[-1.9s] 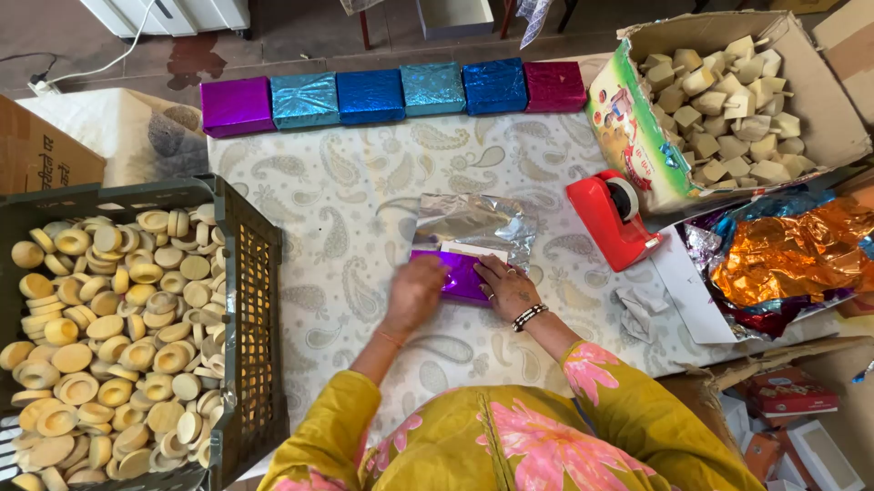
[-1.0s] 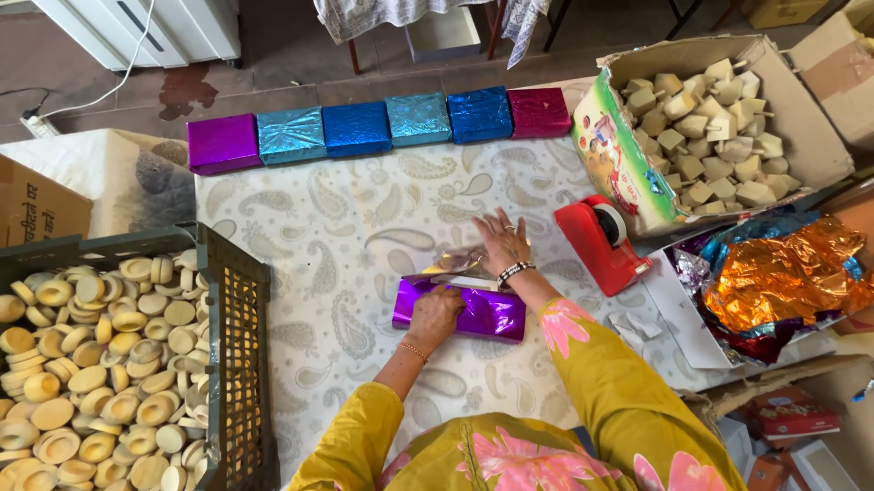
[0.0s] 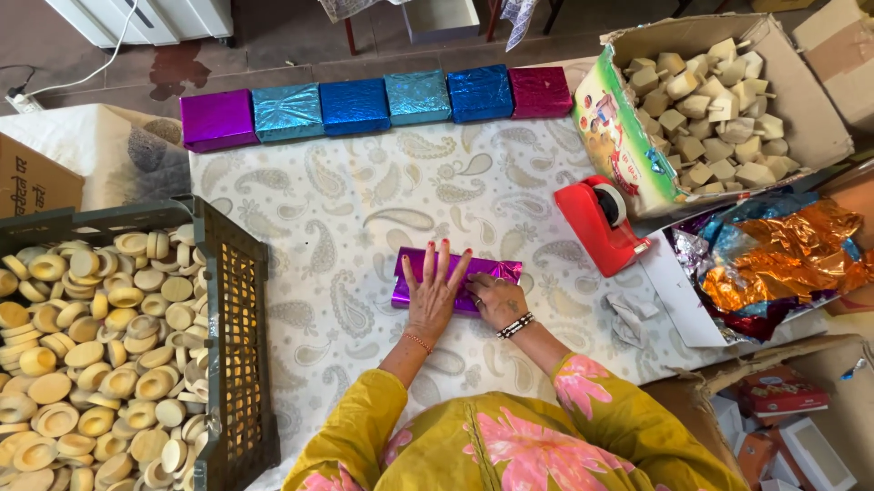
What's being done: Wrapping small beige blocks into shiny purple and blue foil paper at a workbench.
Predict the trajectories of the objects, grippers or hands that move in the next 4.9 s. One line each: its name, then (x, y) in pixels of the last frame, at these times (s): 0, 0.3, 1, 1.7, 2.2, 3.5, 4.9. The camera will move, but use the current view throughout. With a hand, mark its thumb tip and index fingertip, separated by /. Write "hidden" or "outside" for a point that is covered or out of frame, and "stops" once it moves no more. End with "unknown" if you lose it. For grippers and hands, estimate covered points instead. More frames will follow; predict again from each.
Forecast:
left hand: (448, 280)/(464, 251) (447, 293)/(448, 285) (455, 311)/(449, 288) (444, 306)/(450, 287) (443, 297)/(452, 278) stops
right hand: (474, 297)/(467, 287) (474, 302)/(467, 288) (481, 307)/(474, 292) (484, 305)/(473, 289) (480, 295)/(474, 279) (535, 273)/(534, 264) (625, 244)/(639, 240)

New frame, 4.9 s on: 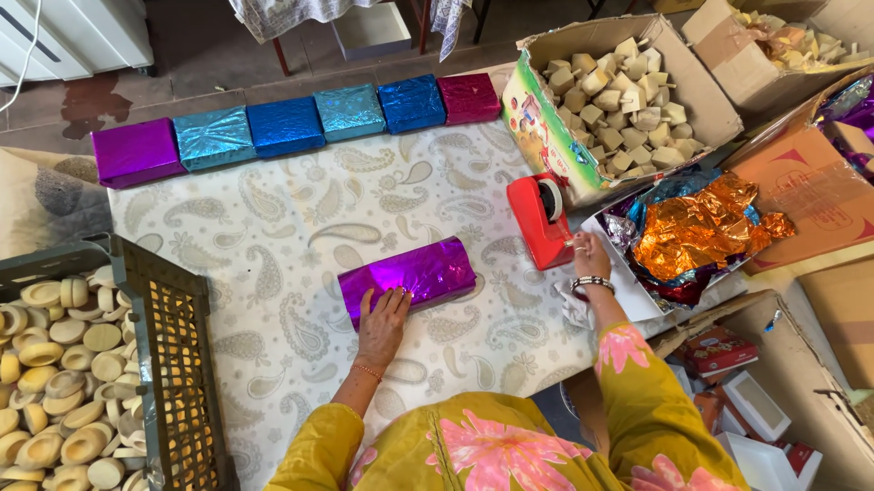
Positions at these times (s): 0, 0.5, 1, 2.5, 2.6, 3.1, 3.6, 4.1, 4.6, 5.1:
right hand: (573, 237)/(585, 232) (569, 230)/(572, 232) (566, 231)/(569, 232) (573, 247)/(580, 243) (577, 248)/(582, 245) (572, 246)/(571, 249) (574, 251)/(575, 252) (459, 291)/(459, 294) (425, 291)/(431, 296) (425, 293)/(436, 303)

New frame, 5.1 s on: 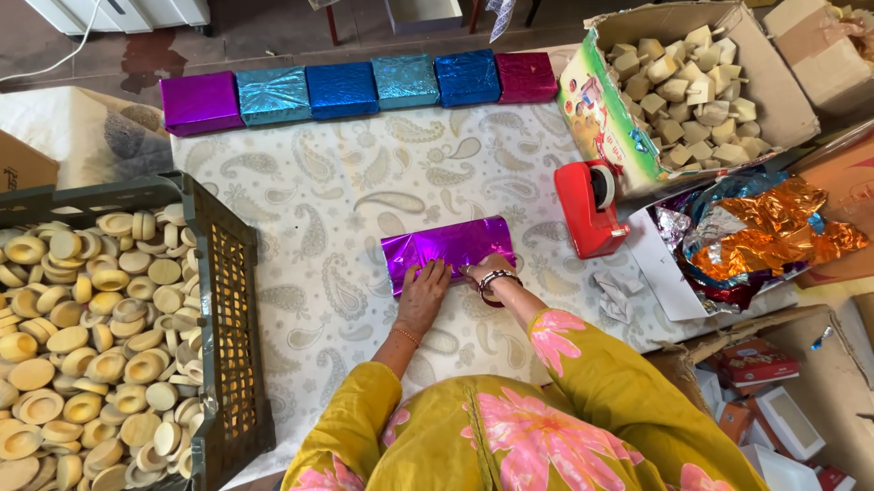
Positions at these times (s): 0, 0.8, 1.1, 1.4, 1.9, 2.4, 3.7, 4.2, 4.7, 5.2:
left hand: (440, 285)/(447, 265) (439, 285)/(448, 266) (438, 285)/(448, 265) (440, 285)/(448, 265) (439, 286)/(447, 266) (439, 287)/(447, 266) (438, 283)/(446, 263) (441, 285)/(448, 260) (436, 289)/(437, 266) (444, 298)/(442, 282)
right hand: (462, 270)/(472, 281) (483, 291)/(485, 304) (487, 281)/(482, 287) (478, 275)/(472, 274) (464, 266)/(465, 270) (462, 266)/(474, 271) (476, 287)/(488, 304) (492, 294)/(501, 301) (468, 286)/(464, 267) (483, 278)/(469, 268)

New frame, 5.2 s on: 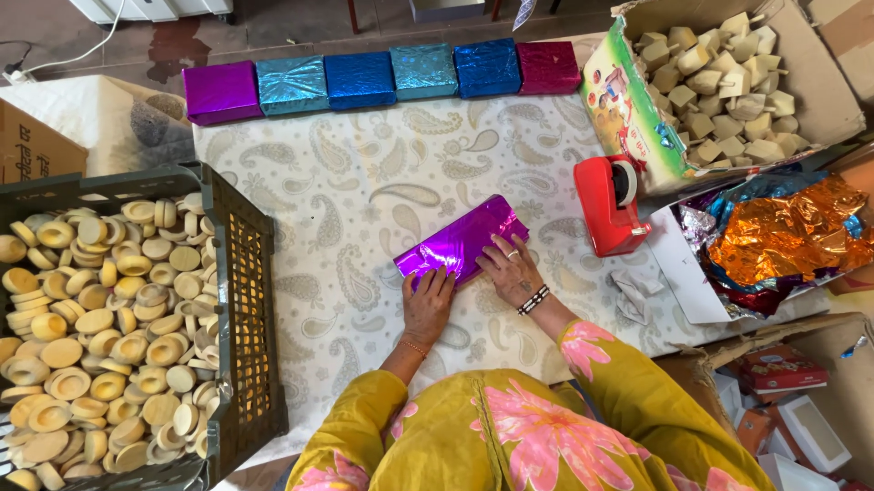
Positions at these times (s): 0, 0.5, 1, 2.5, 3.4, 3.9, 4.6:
right hand: (493, 270)/(479, 259) (494, 289)/(485, 278) (643, 237)/(647, 234) (637, 225)/(640, 218) (645, 234)/(639, 237) (632, 235)/(633, 238) (627, 256)/(630, 258)

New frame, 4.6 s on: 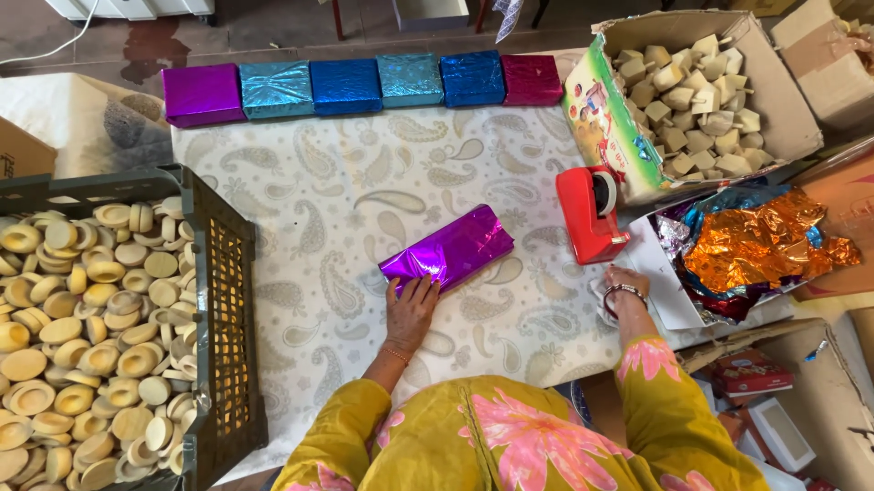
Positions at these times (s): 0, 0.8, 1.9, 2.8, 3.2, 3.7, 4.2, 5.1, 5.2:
box in purple foil wrapping: (447, 254) (445, 252) (447, 252) (429, 245) (418, 249) (414, 254) (411, 256) (416, 259) (418, 259)
orange and silver foil sheet: (761, 241) (761, 241) (761, 241) (832, 338) (840, 319) (837, 307) (768, 202) (737, 225) (741, 225)
right hand: (608, 264)/(610, 266) (485, 254)/(489, 259) (487, 261)/(492, 269) (762, 341)/(773, 357) (760, 316)/(836, 340) (783, 329)/(787, 333) (713, 237)/(745, 206) (692, 232)/(717, 215) (699, 232)/(726, 214)

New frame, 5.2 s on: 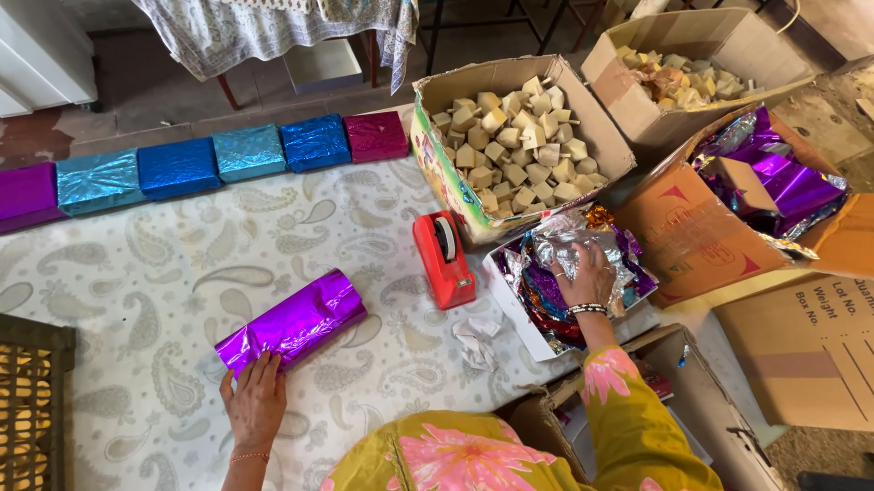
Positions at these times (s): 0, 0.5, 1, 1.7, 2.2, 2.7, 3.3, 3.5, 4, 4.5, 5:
orange and silver foil sheet: (580, 255) (591, 256) (571, 261) (573, 290) (579, 291) (575, 289) (575, 282) (546, 275) (545, 271) (542, 258) (551, 252)
left hand: (280, 376)/(274, 358) (283, 376)/(269, 355) (426, 326)/(427, 303) (540, 347)/(554, 298) (536, 325)/(537, 283) (535, 321)/(537, 278) (536, 318)/(539, 276) (538, 316)/(539, 276) (542, 309)/(546, 275) (531, 316)/(523, 291) (530, 313)/(564, 275)
right hand: (552, 265)/(574, 244) (550, 266)/(568, 243) (531, 277)/(541, 257) (534, 316)/(539, 303) (667, 358)/(667, 352) outside/(643, 488) (600, 314)/(633, 290) (536, 301)/(556, 282) (555, 287)/(571, 259) (539, 287)/(545, 262) (554, 286)/(554, 268)

